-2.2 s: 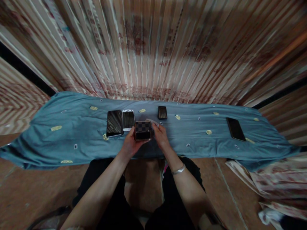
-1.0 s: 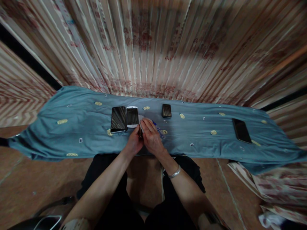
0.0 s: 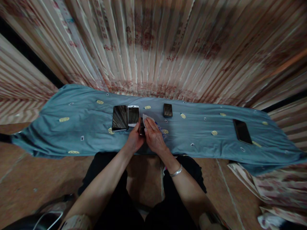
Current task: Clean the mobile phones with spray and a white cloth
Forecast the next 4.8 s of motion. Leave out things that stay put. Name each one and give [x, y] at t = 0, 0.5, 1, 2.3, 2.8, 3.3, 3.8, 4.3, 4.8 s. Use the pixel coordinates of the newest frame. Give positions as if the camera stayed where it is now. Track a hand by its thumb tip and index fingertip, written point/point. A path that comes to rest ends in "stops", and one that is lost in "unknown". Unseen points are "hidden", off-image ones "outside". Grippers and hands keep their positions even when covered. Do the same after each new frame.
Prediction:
left hand: [140, 123]/[145, 119] [137, 121]/[141, 117] [134, 120]/[139, 116] [136, 121]/[144, 119] [139, 119]/[147, 117] [138, 120]/[146, 117] [135, 121]/[144, 118] stops
right hand: [146, 129]/[143, 120] [141, 133]/[137, 123] [140, 134]/[136, 124] [142, 132]/[138, 123] [146, 128]/[143, 118] [145, 129]/[143, 119] [141, 132]/[137, 122] stops

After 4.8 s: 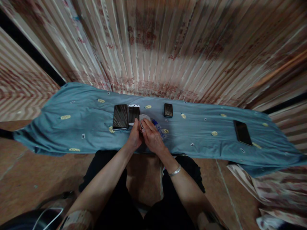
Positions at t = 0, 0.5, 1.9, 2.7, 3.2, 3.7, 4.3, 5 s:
brown checkered folding phone: [141, 127] [140, 119] [136, 119] [134, 118] [133, 117] [135, 119] stops
white cloth: [144, 119] [139, 122] [138, 121] [136, 121] [139, 120] stops
left hand: [137, 119]/[145, 119] [130, 116]/[140, 119] [128, 115]/[137, 116] [126, 114]/[136, 114] [123, 113]/[133, 111] [127, 114]/[136, 113] [133, 115]/[139, 116] [127, 114]/[136, 113]
right hand: [143, 130]/[139, 120] [138, 134]/[133, 124] [136, 132]/[132, 123] [135, 133]/[130, 124] [140, 132]/[135, 121] stops

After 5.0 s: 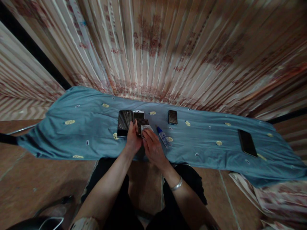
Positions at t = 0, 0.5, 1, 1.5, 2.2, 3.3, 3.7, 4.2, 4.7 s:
brown checkered folding phone: [141, 127] [142, 127] [147, 131] [149, 134] [150, 135] [144, 129] [146, 129] [142, 127] [142, 128]
white cloth: [145, 128] [148, 126] [153, 122] [151, 124] [151, 125] [153, 127] [155, 125] [152, 132] [150, 139]
left hand: [133, 120]/[141, 120] [133, 121]/[143, 120] [143, 124]/[150, 125] [148, 126]/[153, 126] [149, 127]/[153, 128] [138, 124]/[146, 122] [139, 125]/[148, 123] [135, 121]/[143, 120] [134, 120]/[142, 120]
right hand: [144, 140]/[139, 131] [148, 137]/[145, 127] [153, 131]/[150, 122] [154, 131]/[150, 124] [155, 131]/[150, 123] [154, 132]/[150, 126] [156, 130]/[152, 125] [153, 134]/[148, 130] [152, 133]/[148, 133]

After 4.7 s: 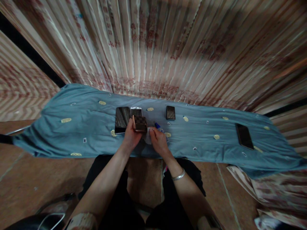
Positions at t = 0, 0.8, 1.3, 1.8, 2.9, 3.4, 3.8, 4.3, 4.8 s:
brown checkered folding phone: [140, 124] [140, 124] [143, 125] [146, 126] [148, 129] [145, 125] [148, 130] [146, 126] [149, 130]
white cloth: [148, 135] [146, 131] [144, 130] [139, 127] [148, 123] [142, 129] [148, 123] [143, 130] [150, 124]
left hand: [131, 117]/[140, 116] [134, 116]/[140, 116] [137, 118]/[144, 121] [142, 121]/[150, 124] [146, 122]/[153, 127] [141, 119]/[147, 123] [147, 122]/[153, 126] [143, 120]/[148, 124] [148, 123]/[154, 126]
right hand: [150, 129]/[146, 129] [147, 134]/[143, 128] [145, 133]/[141, 130] [145, 129]/[141, 125] [148, 124]/[145, 122] [143, 131]/[139, 128] [149, 124]/[146, 121] [144, 131]/[141, 128] [151, 125]/[148, 124]

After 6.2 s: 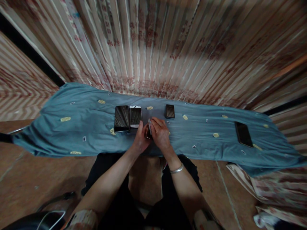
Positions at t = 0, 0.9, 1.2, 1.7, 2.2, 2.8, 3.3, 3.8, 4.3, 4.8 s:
left hand: [144, 118]/[153, 124] [143, 118]/[153, 124] [140, 116]/[148, 124] [143, 118]/[151, 124] [140, 118]/[149, 124] [138, 117]/[146, 121] [141, 117]/[149, 123] [139, 116]/[147, 121] [136, 115]/[144, 119] [139, 117]/[149, 119]
right hand: [151, 123]/[147, 120] [152, 124]/[148, 120] [147, 128]/[143, 123] [151, 125]/[146, 121] [149, 127]/[144, 123] [146, 129]/[143, 124] [151, 125]/[147, 121] [151, 126]/[147, 122] [149, 127]/[145, 124] [154, 124]/[150, 121]

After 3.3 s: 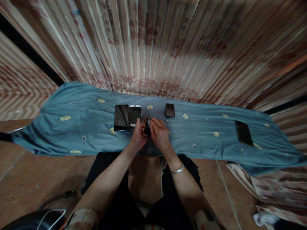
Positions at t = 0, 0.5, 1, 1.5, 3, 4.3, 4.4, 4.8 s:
white cloth: [149, 124] [149, 124] [148, 124] [152, 123] [147, 126] [144, 130] stops
left hand: [141, 116]/[148, 122] [139, 115]/[147, 120] [135, 114]/[144, 118] [138, 116]/[149, 118] [131, 112]/[143, 117] [138, 115]/[148, 119] [137, 117]/[148, 118] [134, 114]/[144, 119]
right hand: [151, 124]/[147, 120] [151, 125]/[147, 121] [149, 126]/[145, 123] [154, 123]/[150, 120] [149, 129]/[144, 126] [146, 132]/[140, 129] [145, 133]/[139, 130] [147, 132]/[142, 129]

